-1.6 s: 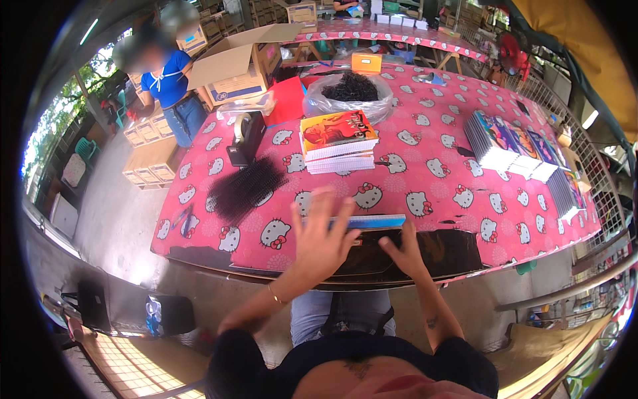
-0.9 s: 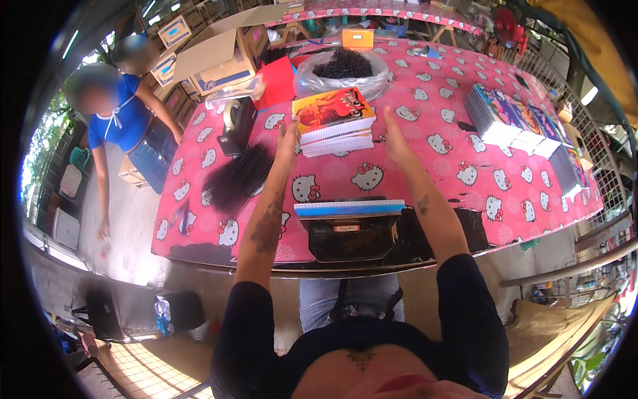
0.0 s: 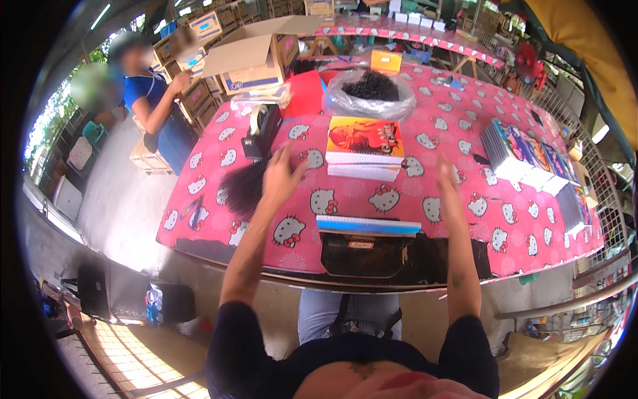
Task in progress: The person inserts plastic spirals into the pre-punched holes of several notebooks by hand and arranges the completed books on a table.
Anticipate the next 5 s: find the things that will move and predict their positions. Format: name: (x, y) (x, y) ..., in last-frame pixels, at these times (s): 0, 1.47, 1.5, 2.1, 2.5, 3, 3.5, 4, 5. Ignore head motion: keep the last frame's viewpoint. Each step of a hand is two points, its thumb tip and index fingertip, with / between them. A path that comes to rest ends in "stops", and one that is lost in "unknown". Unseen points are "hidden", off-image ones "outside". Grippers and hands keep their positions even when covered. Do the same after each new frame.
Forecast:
black plastic spiral: hidden (273, 231) (274, 229) (285, 228) (297, 232) (299, 219) (283, 212) (293, 214) (308, 215)
left hand: (299, 166)/(287, 147) (286, 235)/(283, 218) (288, 235)/(285, 217) (296, 216)/(297, 208) (308, 226)/(306, 218) (318, 219)/(316, 209) (343, 230)/(321, 196) (346, 231)/(328, 193) (365, 239)/(358, 195)
right hand: (439, 167)/(436, 156) (483, 224)/(465, 218) (477, 222)/(459, 210) (338, 226)/(342, 216) (332, 217)/(331, 213) (347, 220)/(343, 212) (346, 217)/(342, 210) (365, 223)/(359, 211) (382, 226)/(390, 203)

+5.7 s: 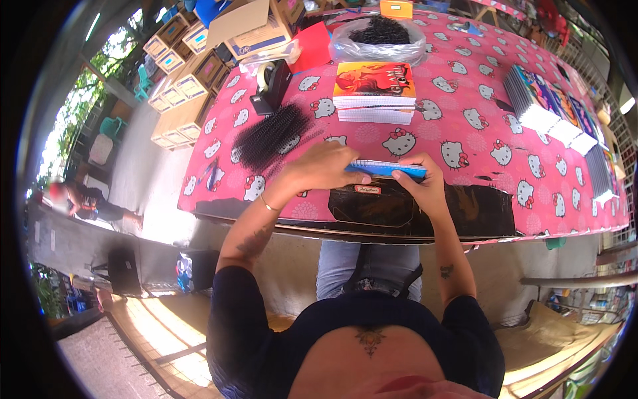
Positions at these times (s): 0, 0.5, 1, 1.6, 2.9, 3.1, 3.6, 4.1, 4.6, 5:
black plastic spiral: (334, 163) (332, 160) (338, 158) (341, 163) (345, 159) (352, 158) (352, 167) (351, 160) (356, 161) (362, 161)
left hand: (366, 178)/(356, 165) (370, 168)/(367, 158) (377, 191)/(365, 145) (365, 173)/(364, 159) (395, 193)/(374, 147) (398, 204)/(386, 160) (389, 193)/(376, 167) (383, 170)/(378, 157) (401, 210)/(389, 164) (399, 194)/(390, 161)
right hand: (395, 172)/(401, 164) (396, 172)/(403, 163) (391, 172)/(398, 160) (391, 174)/(392, 160) (388, 177)/(384, 169) (391, 180)/(386, 172) (394, 180)/(392, 167) (395, 177)/(394, 163) (398, 178)/(397, 169) (400, 181)/(398, 172)

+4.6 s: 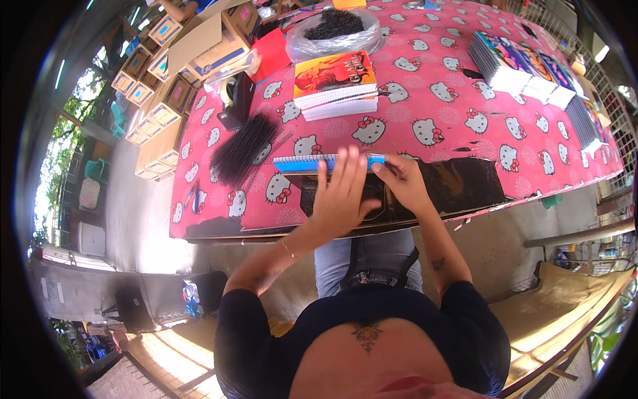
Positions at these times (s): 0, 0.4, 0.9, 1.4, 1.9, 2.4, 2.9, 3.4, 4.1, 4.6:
orange and blue notebook: (329, 164) (331, 164) (327, 164) (327, 163) (327, 164) (329, 163) (344, 146) (456, 145) stops
orange and blue notebook: (334, 73) (334, 73) (334, 73) (334, 73) (334, 73) (334, 73) (334, 73) (336, 73) (365, 135) (334, 166)
black plastic spiral: (319, 158) (324, 158) (326, 157) (326, 157) (325, 157) (328, 156) (314, 134) (476, 139) stops
left hand: (380, 198)/(360, 154) (374, 182)/(360, 151) (376, 184)/(363, 152) (365, 161)/(360, 147) (375, 164)/(369, 141) (370, 160)/(369, 151) (339, 154)/(342, 136) (327, 94)/(329, 87) (332, 126)/(336, 116) (282, 186)/(285, 169)
right hand: (372, 166)/(370, 157) (375, 169)/(371, 161) (376, 165)/(373, 154) (379, 167)/(380, 157) (380, 166)/(380, 158) (386, 158)/(381, 151) (374, 190)/(391, 144) (457, 138)/(470, 111) (374, 160)/(371, 148) (361, 167)/(370, 131)

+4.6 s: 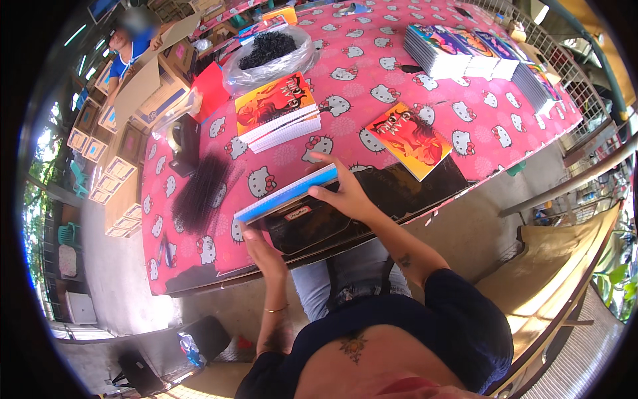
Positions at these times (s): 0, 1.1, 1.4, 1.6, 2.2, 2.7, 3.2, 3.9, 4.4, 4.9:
black plastic spiral: hidden (230, 232) (229, 226) (226, 218) (221, 206) (231, 205) (243, 198) (255, 196) (267, 193) (270, 190)
left hand: (242, 227)/(242, 209) (236, 215)/(232, 204) (237, 211)/(236, 210) (234, 203)/(234, 207) (282, 218)/(238, 198) (286, 212)/(248, 187) (300, 219)/(272, 187) (315, 222)/(289, 188) (324, 219)/(302, 179) (334, 221)/(308, 182)
right hand: (313, 192)/(314, 153) (252, 202)/(248, 195) (249, 200)/(247, 196) (251, 202)/(247, 196) (263, 192)/(263, 189) (289, 190)/(280, 183) (291, 190)/(283, 180) (313, 186)/(311, 175) (321, 186)/(317, 176) (317, 195)/(313, 187)

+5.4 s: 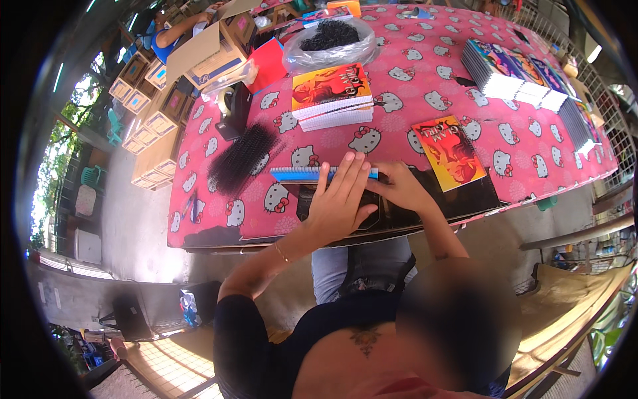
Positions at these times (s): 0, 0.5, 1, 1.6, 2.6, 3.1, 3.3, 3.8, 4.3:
orange and blue notebook: (323, 175) (325, 174) (337, 170) (448, 154) stops
orange and blue notebook: (331, 86) (331, 86) (331, 86) (331, 86) (370, 145) (335, 175) (331, 174) (346, 169) (349, 167)
black plastic spiral: (319, 169) (325, 168) (321, 161) (421, 154) (423, 157) stops
left hand: (373, 201)/(365, 159) (366, 173)/(364, 163) (336, 160)/(339, 150) (412, 155)/(425, 141) (345, 124)/(357, 108) (303, 179)/(290, 157) (274, 178)/(275, 165) (274, 146)/(269, 144) (279, 178)/(278, 171)
right hand: (365, 180)/(364, 175) (382, 166)/(377, 164) (394, 161)/(397, 143) (475, 171)/(477, 158) (389, 174)/(393, 154) (357, 186)/(370, 156) (358, 185)/(366, 158) (379, 172)/(381, 164) (301, 174)/(299, 164)

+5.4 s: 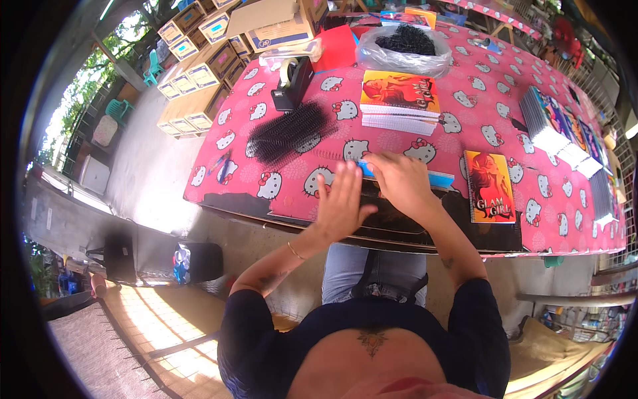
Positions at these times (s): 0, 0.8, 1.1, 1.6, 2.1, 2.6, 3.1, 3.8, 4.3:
orange and blue notebook: (403, 175) (390, 175) (390, 176) (405, 182) (393, 178) (395, 185) (393, 185) (389, 185) (383, 181)
black plastic spiral: (331, 157) (335, 160) (344, 162) (359, 168) (359, 162) (355, 171) (354, 168) (349, 167) (356, 166)
left hand: (376, 199)/(351, 158) (378, 198)/(371, 155) (386, 192)/(386, 145) (403, 199)/(399, 157) (411, 196)/(407, 150) (416, 204)/(399, 173) (400, 192)/(390, 178) (403, 191)/(397, 179) (406, 216)/(399, 172)
right hand: (374, 166)/(370, 158) (401, 181)/(396, 166) (405, 179)/(401, 165) (425, 195)/(434, 166) (417, 189)/(421, 175) (416, 193)/(417, 181) (411, 196)/(408, 185) (411, 196)/(407, 183) (412, 193)/(413, 173)

